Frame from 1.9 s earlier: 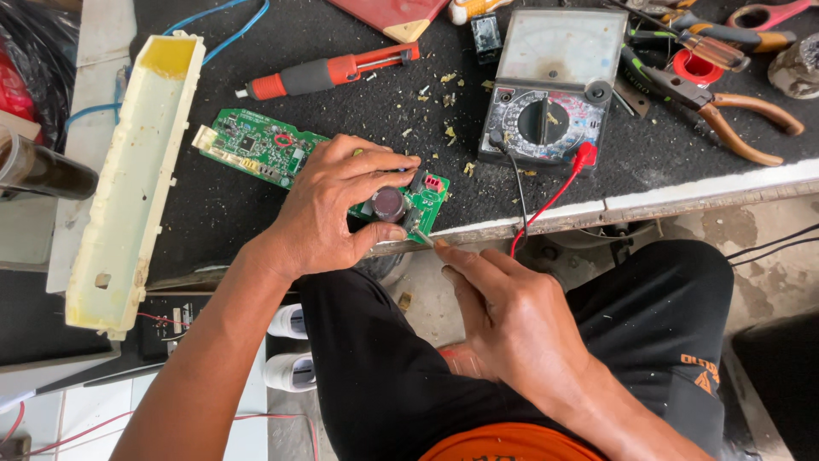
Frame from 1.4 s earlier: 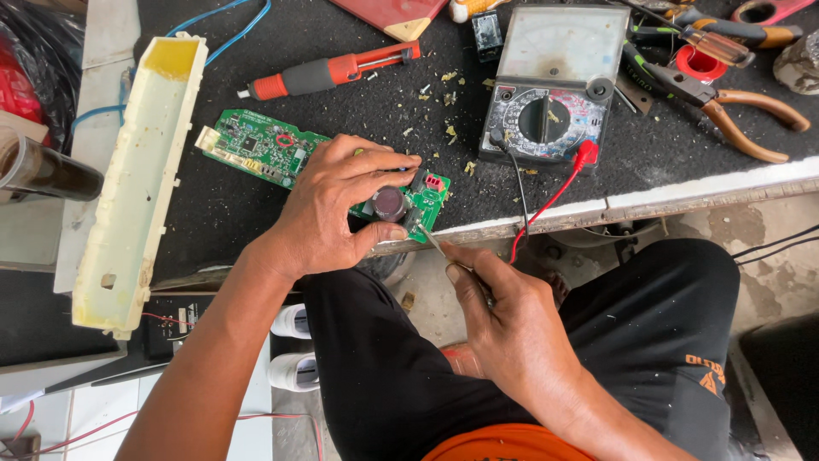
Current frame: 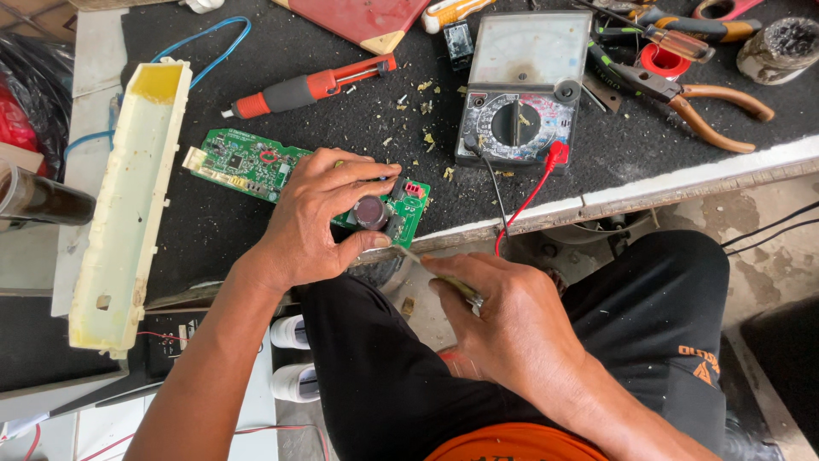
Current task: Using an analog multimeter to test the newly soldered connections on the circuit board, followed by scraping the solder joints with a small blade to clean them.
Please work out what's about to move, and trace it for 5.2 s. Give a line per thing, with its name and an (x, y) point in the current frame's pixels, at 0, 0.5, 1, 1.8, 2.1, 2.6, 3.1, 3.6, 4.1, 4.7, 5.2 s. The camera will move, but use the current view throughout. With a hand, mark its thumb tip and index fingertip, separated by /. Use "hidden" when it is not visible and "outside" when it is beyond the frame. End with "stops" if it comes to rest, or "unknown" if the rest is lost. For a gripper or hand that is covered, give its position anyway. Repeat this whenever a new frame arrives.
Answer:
green circuit board: (287, 173) (286, 173) (284, 174) (288, 172) (286, 171) (286, 171) (289, 170) (288, 168) (290, 169) (280, 173) (273, 186)
small blade tool with yellow handle: (450, 280) (458, 259) (452, 285) (442, 252) (456, 240) (455, 271) (419, 249) (412, 251) (416, 258) (414, 253) (403, 257)
left hand: (395, 238)/(393, 187) (394, 239)/(394, 186) (395, 239)/(392, 187) (394, 237)/(395, 186) (393, 238)/(394, 186) (394, 239)/(392, 188) (396, 237)/(394, 187) (396, 238)/(394, 187) (396, 237)/(394, 187) (380, 230)/(393, 185) (387, 233)/(391, 190)
right hand: (441, 288)/(426, 265) (451, 263)/(435, 237) (441, 285)/(419, 261) (453, 266)/(428, 237) (453, 244)/(432, 220) (445, 274)/(419, 254) (450, 280)/(423, 250) (444, 285)/(419, 257) (445, 293)/(426, 261) (446, 283)/(423, 251) (429, 285)/(412, 261)

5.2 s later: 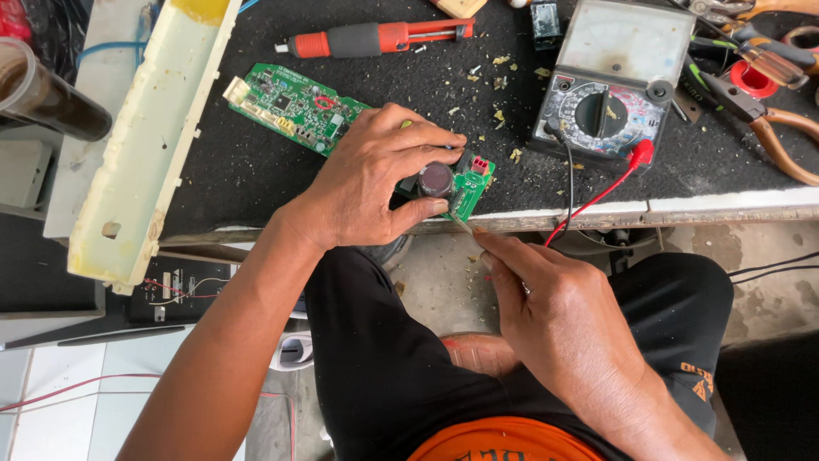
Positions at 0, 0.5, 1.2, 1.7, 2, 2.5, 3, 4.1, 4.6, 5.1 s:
right hand: (492, 264)/(476, 237) (487, 263)/(471, 234) (491, 264)/(478, 236) (501, 261)/(490, 230) (488, 281)/(466, 242) (501, 262)/(484, 226) (510, 282)/(479, 236) (523, 292)/(483, 236) (517, 269)/(483, 240) (490, 326)/(460, 274)

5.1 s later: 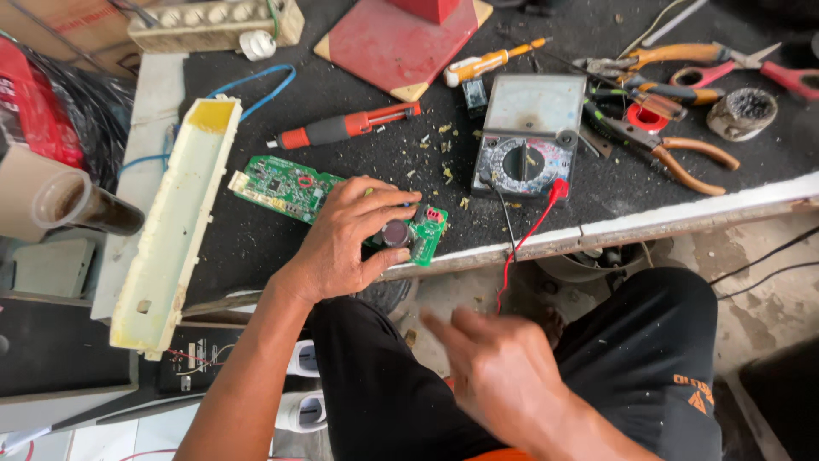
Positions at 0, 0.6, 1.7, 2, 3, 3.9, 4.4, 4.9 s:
green circuit board: (317, 201) (226, 117) (297, 340) (426, 270) (598, 281) (650, 288) (694, 325) (693, 329)
small blade tool with yellow handle: hidden hidden hidden (503, 289) (736, 268) outside (807, 295) (791, 298)
left hand: (409, 251)/(416, 215) (202, 166)/(218, 92) (104, 358)/(225, 181) (231, 355)/(364, 205) (430, 426)/(458, 275) (463, 378)/(487, 315) (475, 402)/(486, 331) (472, 401)/(484, 330)

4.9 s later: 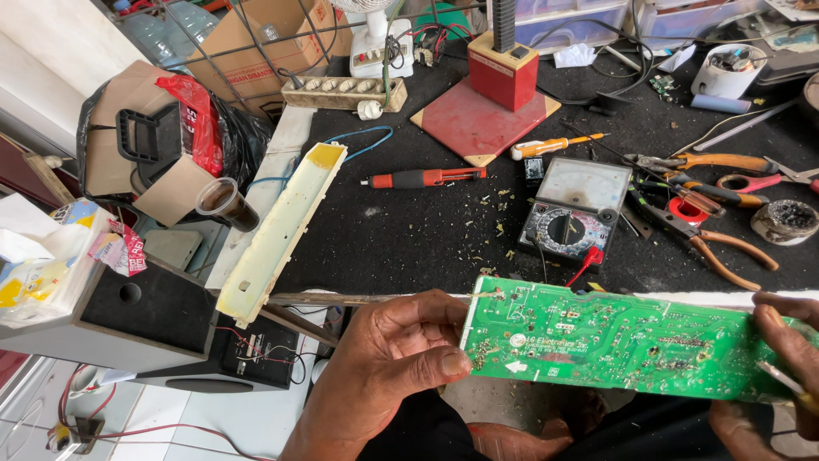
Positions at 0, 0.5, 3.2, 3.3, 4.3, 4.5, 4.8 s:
green circuit board: (622, 343) (596, 333) (412, 391) (424, 406) (477, 419) stops
small blade tool with yellow handle: (763, 377) (747, 376) hidden (589, 416) (577, 449) stops
left hand: (469, 360)/(488, 327) (442, 361)/(459, 308) (368, 353)/(399, 305) (386, 375)/(411, 326) (433, 375)/(441, 345) stops

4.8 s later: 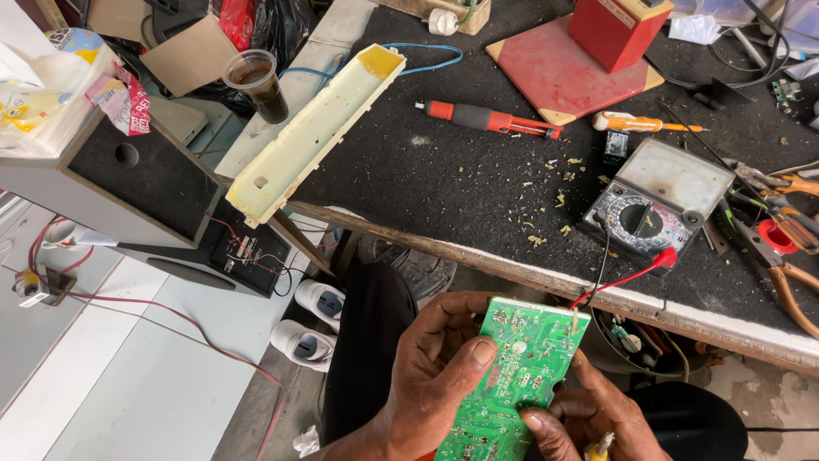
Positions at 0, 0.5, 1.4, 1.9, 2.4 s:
green circuit board: (504, 397) (513, 397) (523, 419) stops
small blade tool with yellow handle: (598, 449) (615, 445) hidden hidden hidden
left hand: (488, 345)/(496, 310) (493, 354)/(504, 306) (516, 382)/(533, 317) (518, 390)/(538, 330) (519, 390)/(533, 338)
right hand: (528, 422)/(556, 336) (534, 414)/(591, 339) (551, 429)/(577, 340) (542, 359)/(550, 268) (526, 375)/(551, 282)

